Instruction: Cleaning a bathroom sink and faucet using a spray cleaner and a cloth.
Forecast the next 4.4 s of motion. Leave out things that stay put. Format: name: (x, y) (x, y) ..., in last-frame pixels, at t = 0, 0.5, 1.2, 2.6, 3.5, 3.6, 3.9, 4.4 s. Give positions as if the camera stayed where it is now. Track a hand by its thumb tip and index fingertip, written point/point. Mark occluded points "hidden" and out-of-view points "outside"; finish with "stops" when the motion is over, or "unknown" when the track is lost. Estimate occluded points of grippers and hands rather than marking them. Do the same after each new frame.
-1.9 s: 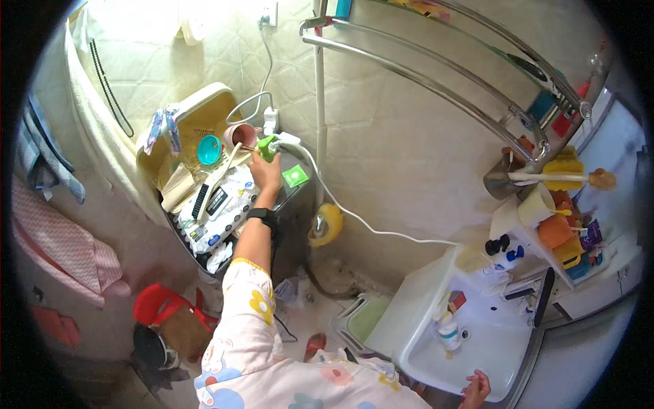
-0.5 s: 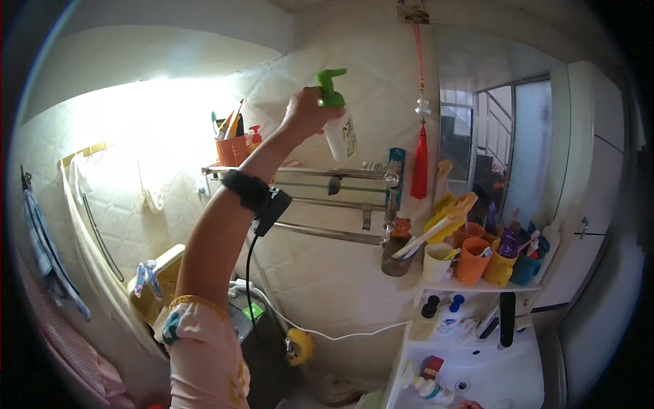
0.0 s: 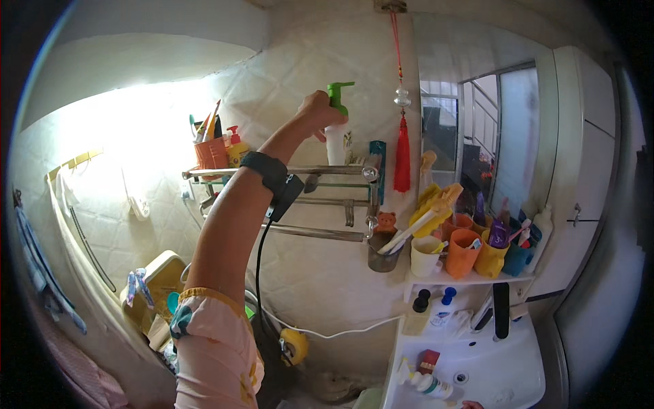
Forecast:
left hand: (345, 122)/(333, 116) (338, 120)/(326, 116) (412, 370)/(420, 359) (445, 375)/(443, 381) (473, 345)/(477, 347) (470, 343)/(474, 347) (468, 346)/(470, 353) (468, 363)/(469, 354)
right hand: (466, 407)/(465, 402) outside/(463, 407) (497, 357)/(505, 345) (475, 340)/(460, 352) (478, 348)/(476, 345) (476, 349)/(474, 345) (474, 353)/(469, 352) (479, 355)/(479, 348)

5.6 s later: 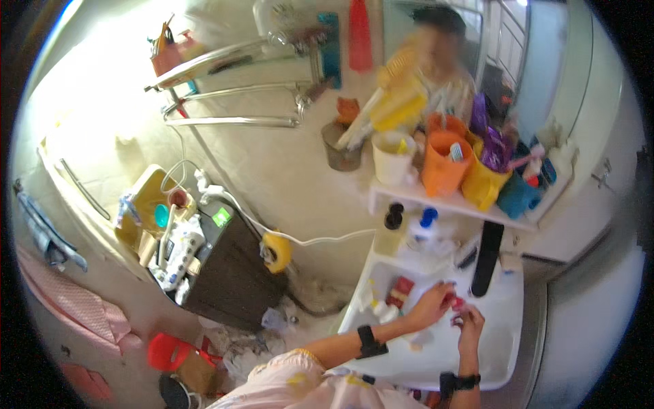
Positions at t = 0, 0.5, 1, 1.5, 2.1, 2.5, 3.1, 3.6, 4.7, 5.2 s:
small red plastic item: (456, 303) (396, 287) (243, 65) (280, 45) hidden hidden hidden hidden hidden hidden
bathroom cleaner spray bottle: (386, 312) (386, 312) (386, 312) (386, 312) (392, 314) (380, 309) (409, 296) (452, 304) stops
white wiping cloth: (414, 304) (414, 304) (414, 304) (414, 304) (414, 304) (414, 304) (414, 302) (442, 305) (439, 322) (410, 346)
left hand: (450, 301)/(450, 294) (398, 314)/(404, 305) (240, 87)/(245, 76) (240, 50)/(243, 38) (365, 330)/(364, 321) (376, 325)/(369, 310) (398, 312)/(397, 296) (435, 324)/(445, 299) (432, 284)/(446, 299) (431, 282)/(449, 296)
right hand: (464, 307)/(457, 308) (446, 318)/(443, 321) (438, 330)/(435, 330) (429, 336)/(425, 339) (386, 330)/(395, 302) (387, 327)/(388, 305) (418, 309)/(424, 302) (436, 314)/(444, 301) (442, 324)/(429, 319) (436, 331)/(429, 324)

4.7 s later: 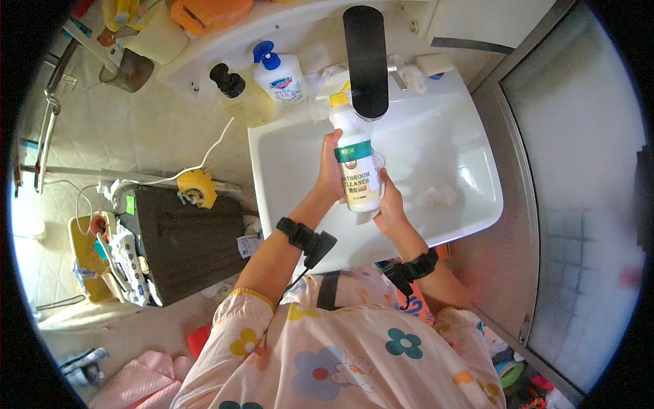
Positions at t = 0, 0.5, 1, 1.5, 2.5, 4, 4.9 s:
bathroom cleaner spray bottle: (355, 153) (358, 148) (358, 149) (375, 148) (363, 169) (351, 165) (357, 167)
white wiping cloth: (379, 169) (356, 213) (376, 211) (402, 154) (399, 148) (371, 225) (363, 231)
left hand: (336, 129)/(368, 140) (333, 127)/(369, 134) (331, 123)/(369, 130) (373, 160)/(358, 142) (369, 199)/(347, 157) (330, 169)/(352, 166) (331, 168)/(355, 161)
right hand: (382, 172)/(365, 170) (378, 182)/(363, 178) (391, 166)/(372, 161) (379, 157)/(378, 150) (364, 135)/(371, 131) (346, 206)/(355, 206) (374, 199)/(359, 193)

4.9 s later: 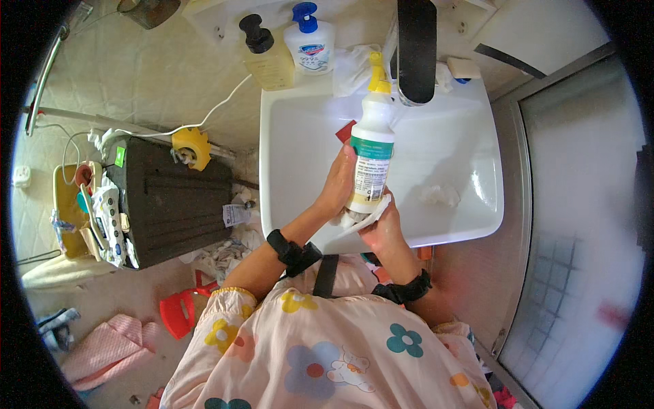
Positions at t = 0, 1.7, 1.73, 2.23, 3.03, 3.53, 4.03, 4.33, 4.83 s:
bathroom cleaner spray bottle: (372, 149) (357, 183) (357, 183) (360, 183) (355, 173) (354, 160) (357, 158) (349, 150) (351, 151)
white wiping cloth: (366, 216) (406, 117) (406, 117) (391, 108) (396, 139) (385, 157) (397, 172) (392, 189) (393, 186)
left hand: (348, 145)/(371, 143) (336, 173)/(361, 190) (338, 174)/(362, 189) (362, 202)/(364, 185) (359, 189)/(358, 175) (345, 155)/(355, 159) (333, 149)/(362, 163) (326, 146)/(358, 153) (329, 146)/(358, 154)
right hand: (382, 185)/(367, 176) (390, 110)/(392, 101) (392, 109)/(393, 102) (364, 119)/(369, 107) (422, 116)/(400, 122) (370, 155)/(373, 138) (376, 170)/(374, 158) (380, 192)/(371, 175) (375, 188)/(377, 170)

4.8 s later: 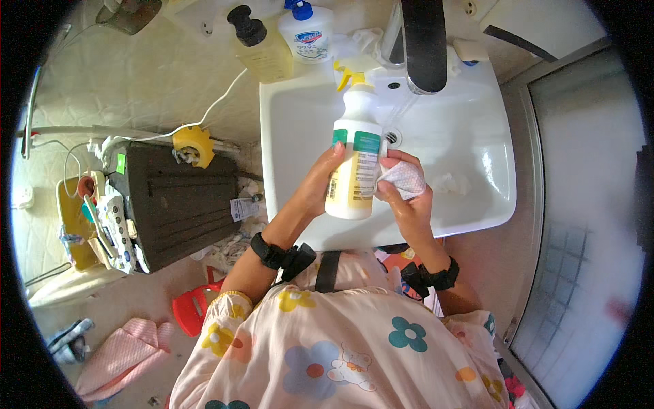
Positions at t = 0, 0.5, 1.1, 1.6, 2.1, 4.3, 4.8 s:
bathroom cleaner spray bottle: (357, 143) (351, 144) (346, 145) (345, 149) stops
white wiping cloth: (403, 179) (396, 137) (391, 118) (390, 116) (388, 114) (389, 117) (388, 109)
left hand: (332, 139)/(364, 145) (325, 138)/(363, 141) (315, 140)/(355, 141) (317, 143)/(360, 142) (315, 150)/(359, 148) (312, 148)/(357, 147) unknown
right hand: (383, 182)/(385, 162) (413, 127)/(404, 119) (392, 114)/(385, 106) (403, 107)/(385, 102) (393, 98)/(384, 92) (403, 85)/(399, 112) (398, 82)/(388, 100)

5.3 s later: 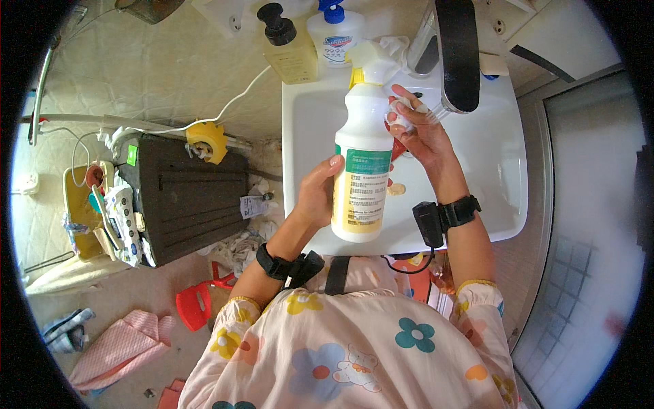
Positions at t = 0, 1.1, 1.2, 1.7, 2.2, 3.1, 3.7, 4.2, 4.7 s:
bathroom cleaner spray bottle: (364, 158) (369, 138) (378, 135) (406, 106) (348, 137) (334, 147) (324, 122) (313, 131) (295, 135)
white wiping cloth: (406, 113) (427, 136) (434, 143) (441, 157) (410, 150) hidden hidden hidden hidden
red packet with gold band: (396, 151) (396, 151) (396, 151) (396, 151) (396, 151) (398, 137) (404, 140) (394, 151) (397, 159)
left hand: (336, 152)/(379, 154) (376, 153)/(375, 134) (389, 152)/(382, 124) (421, 118)/(403, 89) (360, 158)/(351, 128) (347, 167)/(329, 135) (347, 147)/(322, 107) (334, 156)/(314, 123) (318, 161)/(299, 130)
right hand: (402, 100)/(395, 91) (437, 112)/(432, 122) (440, 119)/(437, 129) (443, 137)/(439, 143) (403, 151)/(400, 148) (392, 152)/(397, 147) (401, 148)/(405, 150) (387, 155)/(393, 162) (395, 123)/(394, 144)

